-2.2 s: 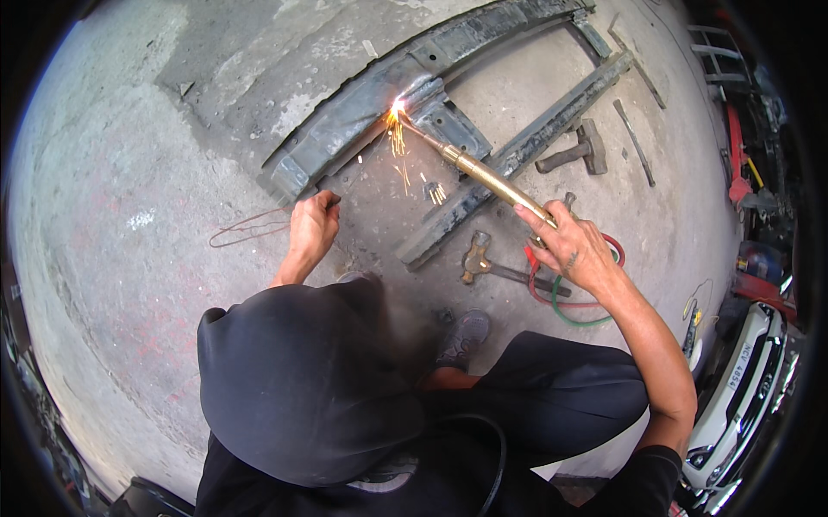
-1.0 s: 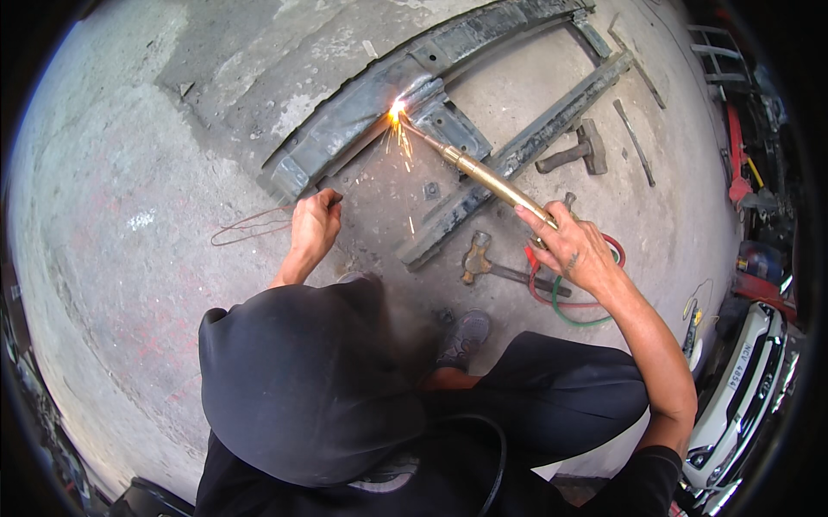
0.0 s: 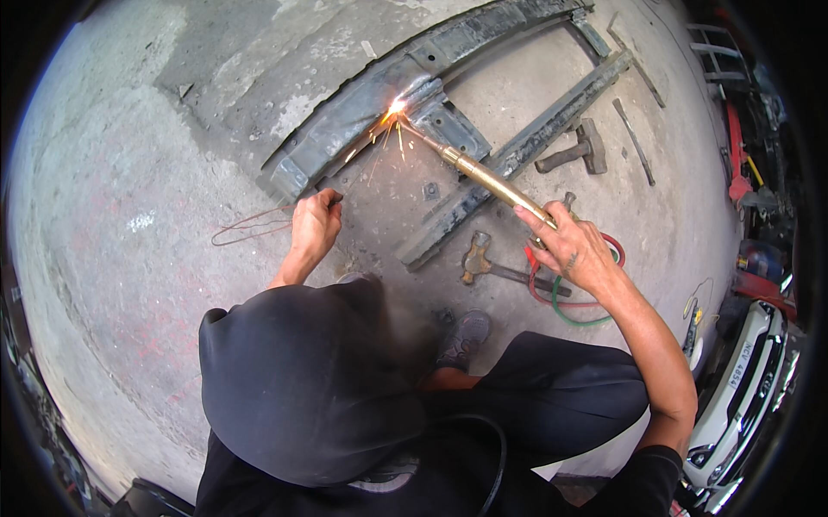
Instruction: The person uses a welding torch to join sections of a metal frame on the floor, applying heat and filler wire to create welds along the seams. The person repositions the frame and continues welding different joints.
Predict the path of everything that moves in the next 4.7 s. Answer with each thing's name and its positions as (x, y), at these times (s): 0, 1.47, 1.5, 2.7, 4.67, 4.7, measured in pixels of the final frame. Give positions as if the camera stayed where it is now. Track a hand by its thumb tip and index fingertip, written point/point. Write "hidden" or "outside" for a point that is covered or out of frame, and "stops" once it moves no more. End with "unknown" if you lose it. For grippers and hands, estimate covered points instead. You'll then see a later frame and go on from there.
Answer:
brass gas welding torch: (492, 182) (678, 163) (681, 165) (625, 130) hidden hidden
thin bent filler wire: (322, 195) (341, 236) (343, 236) (374, 40) (686, 513) (685, 501)
left hand: (336, 206)/(338, 198) (342, 237)/(346, 223) (342, 239)/(347, 226) (364, 43)/(374, 40) unknown
right hand: (540, 250)/(520, 208) (676, 270)/(683, 216) (684, 267)/(690, 215) (633, 199)/(633, 158) unknown

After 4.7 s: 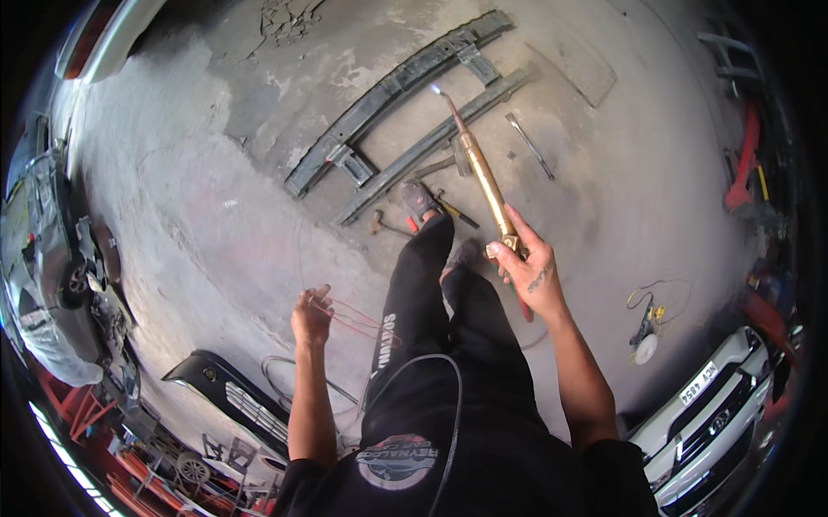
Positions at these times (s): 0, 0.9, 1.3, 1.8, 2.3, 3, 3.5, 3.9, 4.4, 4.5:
brass gas welding torch: (485, 178) (419, 134) (389, 149) (385, 150) stops
thin bent filler wire: (334, 308) (344, 234) (352, 200) (327, 192) (344, 195) (337, 189) (331, 174) (329, 175) (341, 191) (346, 198)
left hand: (301, 291)/(313, 289) (337, 232)/(353, 242) (348, 195)/(357, 208) (324, 192)/(333, 197) (349, 199)/(350, 203) (332, 193)/(333, 191) (325, 177)/(326, 176) (324, 178)/(325, 177) (341, 195)/(344, 197) (347, 203)/(349, 204)
right hand: (493, 247)/(504, 211) (436, 140)/(432, 144) (401, 149)/(394, 159) (397, 151)/(388, 160) (392, 153)/(385, 161) stops

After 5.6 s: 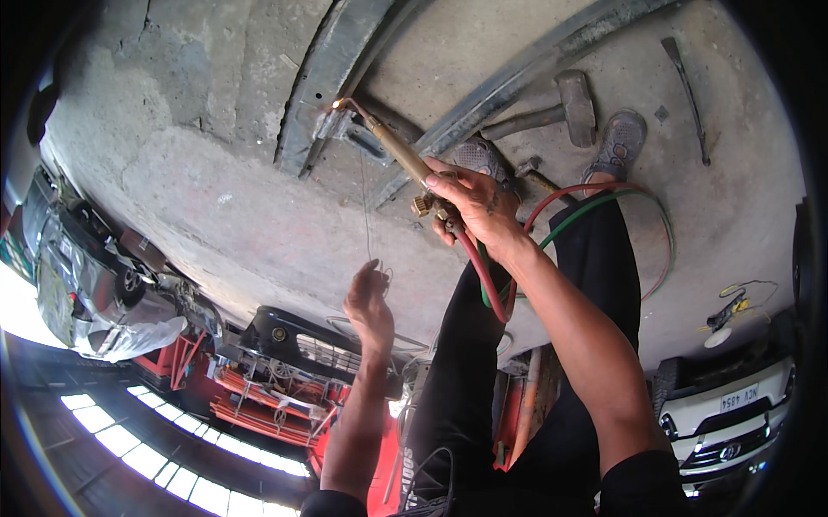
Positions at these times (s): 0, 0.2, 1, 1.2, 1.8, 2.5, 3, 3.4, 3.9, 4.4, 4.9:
thin bent filler wire: (370, 257) (347, 240) (318, 204) (318, 204) (316, 202) stops
left hand: (375, 273)/(377, 261) (349, 258)/(352, 247) (315, 219)/(321, 209) (315, 218)/(321, 210) (313, 216)/(319, 207) stops

